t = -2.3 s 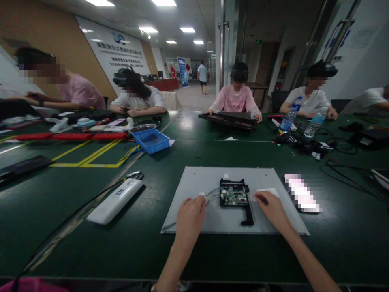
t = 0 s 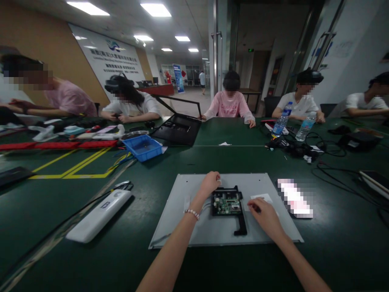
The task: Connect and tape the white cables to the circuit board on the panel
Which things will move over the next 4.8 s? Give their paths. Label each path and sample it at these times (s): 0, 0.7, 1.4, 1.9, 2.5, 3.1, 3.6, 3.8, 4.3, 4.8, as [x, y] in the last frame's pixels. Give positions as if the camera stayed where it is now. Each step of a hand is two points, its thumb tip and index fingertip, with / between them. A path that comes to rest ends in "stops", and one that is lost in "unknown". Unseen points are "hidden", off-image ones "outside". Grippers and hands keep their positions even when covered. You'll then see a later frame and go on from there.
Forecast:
medium white tape strip: [261, 197] [261, 197] [261, 197] [261, 197] [261, 197] [259, 198] [245, 202] [245, 202] [246, 204] [245, 209]
left hand: [218, 182]/[221, 178] [218, 182]/[221, 182] [220, 186]/[222, 182] [221, 183]/[222, 181] [220, 189]/[221, 191] [220, 182]/[220, 185] [243, 216]/[245, 206] [241, 216]/[245, 209] [240, 213]/[244, 205] [189, 202]/[192, 192]
right hand: [252, 206]/[248, 206] [253, 207]/[248, 206] [253, 207]/[249, 206] [253, 207]/[249, 206] [253, 208]/[249, 207] [256, 201]/[254, 200] [246, 203]/[245, 204] [246, 204]/[245, 203] [248, 208]/[245, 208] [253, 208]/[249, 206]

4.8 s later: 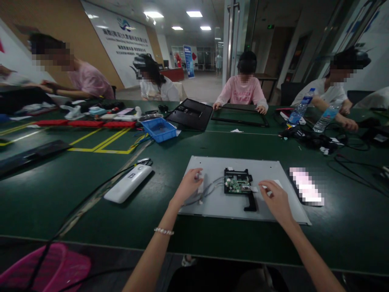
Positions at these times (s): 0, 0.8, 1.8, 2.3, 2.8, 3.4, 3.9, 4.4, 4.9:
long white tape strip: [201, 185] [210, 191] [206, 185] [206, 184] [203, 180] [200, 177] stops
medium white tape strip: [254, 189] [254, 188] [254, 188] [254, 188] [264, 184] [271, 181] [268, 178] stops
left hand: [201, 179]/[204, 171] [206, 178]/[207, 179] [208, 196]/[210, 186] [216, 201]/[217, 190] [203, 186]/[209, 183] [229, 172]/[229, 170] [230, 165]/[231, 165] [229, 169]/[229, 159] [231, 191]/[229, 164]
right hand: [262, 188]/[258, 187] [224, 204]/[218, 188] [208, 237]/[211, 205] [262, 191]/[256, 184] [269, 189]/[261, 184] [262, 191]/[259, 186] [265, 189]/[259, 185] [263, 189]/[259, 183] [261, 184]/[259, 176]

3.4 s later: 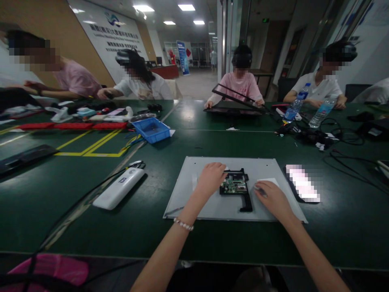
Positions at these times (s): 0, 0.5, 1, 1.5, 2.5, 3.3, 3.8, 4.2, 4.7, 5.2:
short white tape piece: [225, 168] [225, 168] [225, 168] [225, 168] [244, 170] [245, 170] [223, 167] [224, 168] stops
medium white tape strip: [266, 182] [263, 179] [263, 179] [263, 179] [263, 179] [263, 179] [263, 179] [263, 179] [263, 179] [258, 184]
left hand: [224, 174]/[224, 171] [226, 165]/[227, 165] [224, 170]/[223, 159] [226, 193]/[223, 164] [225, 194]/[222, 168] [224, 195]/[221, 165] [224, 195]/[223, 167] [224, 195]/[222, 167] [224, 189]/[220, 163] [244, 201]/[247, 183]
right hand: [259, 191]/[255, 186] [261, 189]/[255, 185] [259, 189]/[255, 184] [257, 185]/[255, 176] [248, 170]/[246, 171] [251, 170]/[247, 170] [228, 170]/[227, 171] [228, 171]/[226, 171] [257, 175]/[253, 170] [263, 184]/[260, 181]

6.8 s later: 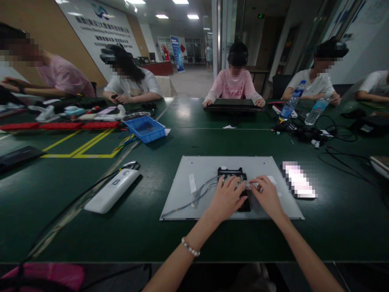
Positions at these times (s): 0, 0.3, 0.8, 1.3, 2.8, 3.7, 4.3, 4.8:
long white tape strip: [193, 183] [192, 184] [192, 186] [202, 196] [200, 194] [191, 182] stops
medium white tape strip: [249, 186] [247, 187] [247, 188] [247, 188] [247, 188] [247, 185] [248, 185] [258, 180]
left hand: [244, 196]/[245, 184] [196, 178]/[196, 167] [189, 176]/[191, 176] [197, 186]/[198, 185] [203, 202]/[203, 190] [192, 196]/[197, 195] [223, 172]/[224, 173] [224, 165]/[225, 168]
right hand: [252, 185]/[249, 184] [252, 186]/[248, 185] [251, 186]/[247, 185] [213, 210]/[205, 197] [249, 191]/[243, 183] [248, 187]/[246, 184] [249, 187]/[249, 188] [260, 182]/[258, 179]

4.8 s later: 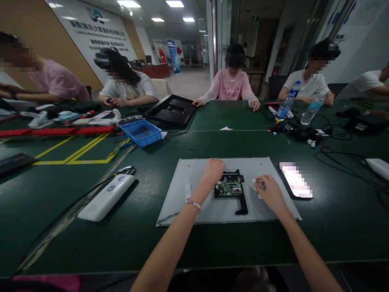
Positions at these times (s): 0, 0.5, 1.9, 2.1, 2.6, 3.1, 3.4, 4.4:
long white tape strip: [188, 188] [188, 188] [188, 188] [188, 188] [188, 188] [188, 185] [194, 174] [187, 186]
short white tape piece: [220, 172] [220, 172] [238, 171] [239, 169] [238, 170] [237, 171] [240, 168] [220, 171]
medium white tape strip: [255, 182] [254, 182] hidden hidden [264, 180] stops
left hand: [221, 167]/[222, 170] [223, 189]/[220, 167] [223, 192]/[217, 169] [219, 184]/[216, 165] [188, 180]/[191, 173] [190, 177]/[193, 176] [198, 173]/[200, 167] [226, 200]/[229, 182]
right hand: [258, 184]/[256, 181] [254, 186]/[250, 179] [241, 170]/[240, 171] [247, 172]/[242, 169] [236, 178]/[233, 170] [241, 175]/[236, 168] [247, 173]/[243, 169] [224, 171]/[223, 173]

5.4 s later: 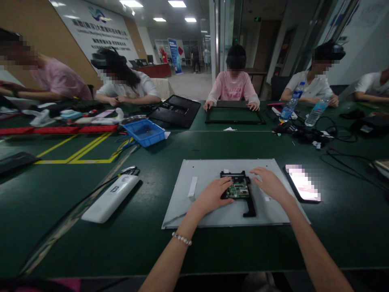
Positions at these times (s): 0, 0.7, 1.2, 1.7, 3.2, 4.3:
long white tape strip: [193, 187] [193, 187] [193, 187] [193, 187] [203, 191] [205, 196]
medium white tape strip: hidden [260, 186] [253, 190] [251, 188] [254, 191] [254, 193]
left hand: [233, 202]/[234, 183] [233, 202]/[235, 183] [244, 200]/[248, 185] [249, 199]/[252, 193] [197, 181]/[197, 182] [204, 204]/[208, 199]
right hand: [254, 178]/[248, 173] [261, 187]/[259, 186] [257, 188]/[252, 188] [254, 190]/[250, 188] [255, 187]/[248, 183] [211, 228]/[207, 216]

